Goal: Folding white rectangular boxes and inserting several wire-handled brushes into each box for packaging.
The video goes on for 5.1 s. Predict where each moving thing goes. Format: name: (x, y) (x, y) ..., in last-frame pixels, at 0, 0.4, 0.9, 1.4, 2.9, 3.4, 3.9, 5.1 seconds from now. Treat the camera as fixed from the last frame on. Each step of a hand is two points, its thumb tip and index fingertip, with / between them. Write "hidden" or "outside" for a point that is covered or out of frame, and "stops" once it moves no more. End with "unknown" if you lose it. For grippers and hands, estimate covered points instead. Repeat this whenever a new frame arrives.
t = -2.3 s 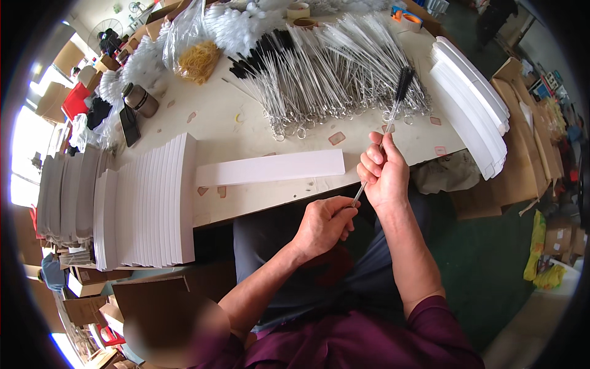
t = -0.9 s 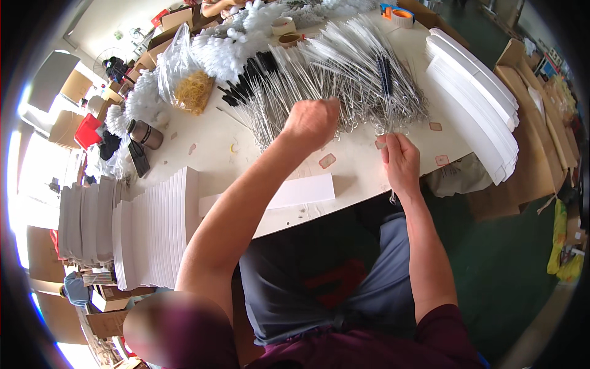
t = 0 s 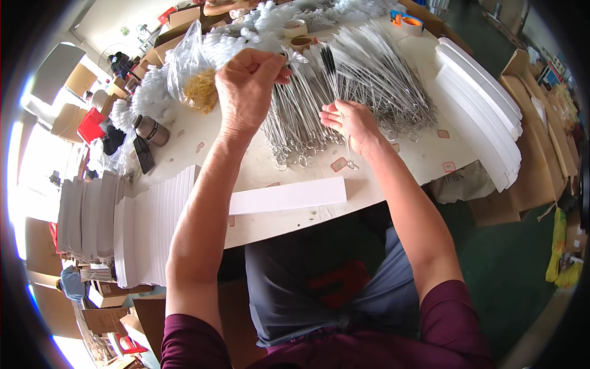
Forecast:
black-bristled wire brushes: (339, 106) (356, 90) (310, 162) (325, 210) (381, 198) (320, 249) (312, 248) (311, 251)
white-bristled wire brushes: (300, 78) (270, 81) (312, 190) (331, 225) (386, 205) (324, 252) (318, 251) (313, 252)
long white cardboard box: (281, 196) (281, 196) (281, 196) (281, 196) (291, 212) (199, 186) (203, 198) (224, 218)
left hand: (279, 57)/(282, 58) (185, 36)/(202, 33) (219, 96)/(235, 100) (263, 155)/(264, 160) (286, 230)/(273, 212) (202, 178)/(214, 169) (205, 190)/(220, 179) (226, 212)/(243, 203)
right hand: (337, 98)/(329, 107) (354, 93)/(343, 102) (326, 162)/(314, 185) (343, 224)/(332, 237) (396, 217)/(382, 226) (354, 265)/(349, 278) (346, 263)/(349, 267) (329, 261)/(333, 256)

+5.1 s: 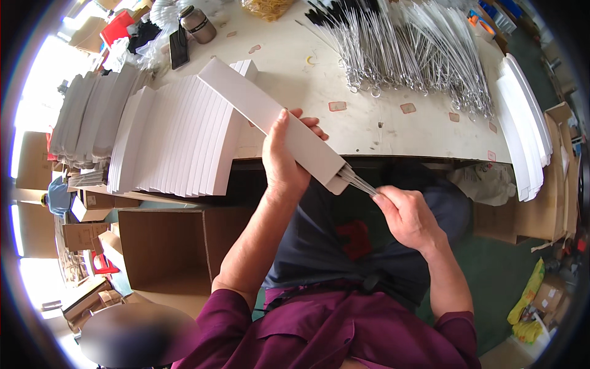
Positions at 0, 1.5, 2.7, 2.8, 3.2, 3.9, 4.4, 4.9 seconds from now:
long white cardboard box: (272, 122) (333, 200) (319, 213) (319, 214) (318, 217) stops
left hand: (283, 113)/(300, 112) (350, 209)/(348, 177) (336, 222)/(335, 192) (336, 223)/(334, 193) (336, 226)/(333, 195) stops
right hand: (377, 198)/(380, 195) (401, 160)/(400, 155) (378, 182)/(375, 176) (378, 185)/(377, 177) (369, 193)/(372, 189) (374, 193)/(373, 187) (371, 197)/(371, 192) (375, 201)/(380, 195)

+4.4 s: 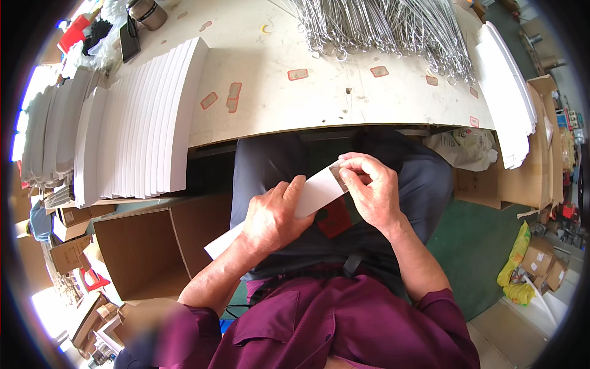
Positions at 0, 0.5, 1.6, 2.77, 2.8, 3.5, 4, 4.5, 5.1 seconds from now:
long white cardboard box: (288, 205) (286, 203) (287, 202) (300, 199) (300, 199) (310, 202) (311, 206) (314, 203) (307, 200)
left hand: (309, 211)/(302, 178) (310, 211)/(302, 177) (309, 208)/(300, 176) (319, 212)/(308, 168) (320, 210)/(309, 166) (322, 211)/(316, 177) (323, 214)/(310, 179) stops
right hand: (345, 171)/(344, 166) (350, 175)/(354, 168) (347, 172)/(349, 166) (334, 193)/(326, 180) (332, 194)/(324, 179) (332, 192)/(329, 190) (317, 196)/(323, 197) (327, 183)/(329, 192) (313, 202)/(314, 177)

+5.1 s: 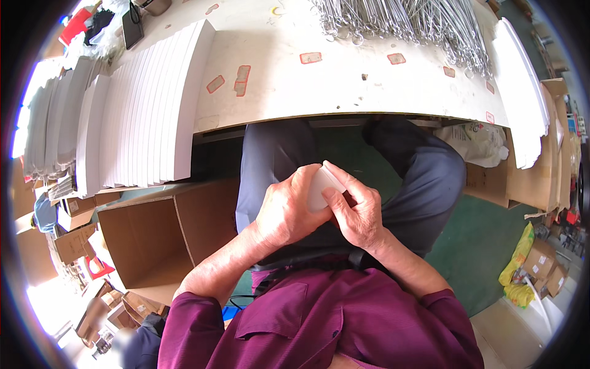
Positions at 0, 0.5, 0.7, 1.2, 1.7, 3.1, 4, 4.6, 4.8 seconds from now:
long white cardboard box: (319, 190) (321, 183) (291, 200) (108, 130) (92, 128) (94, 136) stops
long white cardboard box: hidden hidden hidden hidden hidden (511, 96) (340, 92) (326, 96) (325, 94)
left hand: (332, 202)/(319, 168) (333, 195)/(320, 156) (307, 204)/(298, 185) (113, 139)/(107, 134) (102, 122)/(92, 115) (267, 77)/(263, 64) (372, 122)/(387, 77) (358, 121)/(374, 82) (358, 117)/(373, 79)
right hand: (324, 192)/(326, 166) (327, 182)/(327, 158) (347, 158)/(343, 136) (368, 83)/(366, 78) (367, 87)/(366, 83) (509, 137)/(525, 131) (401, 123)/(403, 84) (411, 112)/(411, 97) (409, 122)/(418, 106)

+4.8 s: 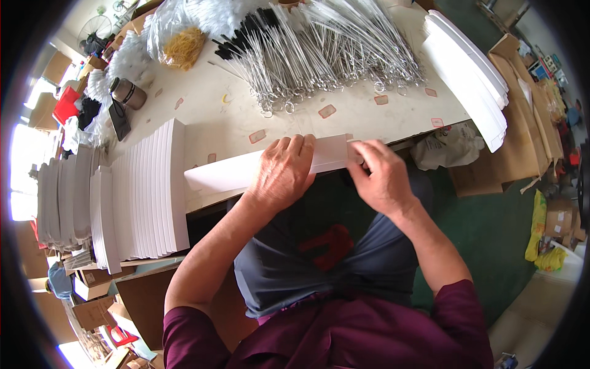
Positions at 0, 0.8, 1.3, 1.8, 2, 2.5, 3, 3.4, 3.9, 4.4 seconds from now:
long white cardboard box: (275, 163) (272, 165) (274, 166) (288, 159) (290, 161) (287, 147) (294, 157) (299, 157) (285, 215) (283, 223)
left hand: (309, 173)/(310, 137) (305, 176)/(310, 144) (312, 172)/(314, 146) (294, 175)/(289, 141) (303, 176)/(294, 140) (292, 160)/(280, 133) (314, 184)/(294, 139) (263, 190)/(239, 155) (296, 232)/(280, 203) (299, 237)/(279, 218)
right hand: (351, 163)/(355, 146) (344, 161)/(337, 164) (331, 175)/(333, 137) (335, 165)/(331, 130) (324, 168)/(317, 134) (328, 151)/(318, 123) (313, 173)/(304, 140) (351, 155)/(351, 120) (331, 188)/(314, 175) (320, 204)/(323, 181)

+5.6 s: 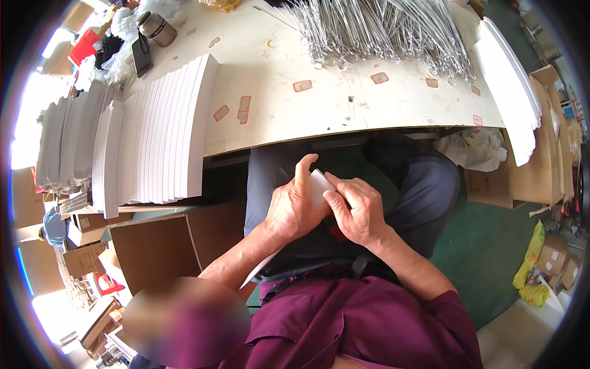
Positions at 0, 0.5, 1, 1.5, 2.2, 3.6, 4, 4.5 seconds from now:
long white cardboard box: (313, 190) (324, 194) (326, 198) (317, 193) (310, 175) (300, 112) stops
black-bristled wire brushes: hidden hidden hidden hidden hidden (287, 15) outside (266, 0)
left hand: (330, 199)/(313, 164) (336, 202)/(318, 174) (333, 206)/(319, 182) (328, 201)/(313, 177) (325, 194)/(310, 156) (294, 30)/(292, 32) (259, 3)/(262, 5) (237, 45)/(231, 46)
right hand: (327, 191)/(330, 175) (328, 180)/(332, 182) (335, 180)/(338, 188) (320, 197)/(323, 173) (377, 138)/(375, 121) (334, 73)/(336, 54) (301, 60)/(302, 42) (323, 27)/(292, 52)

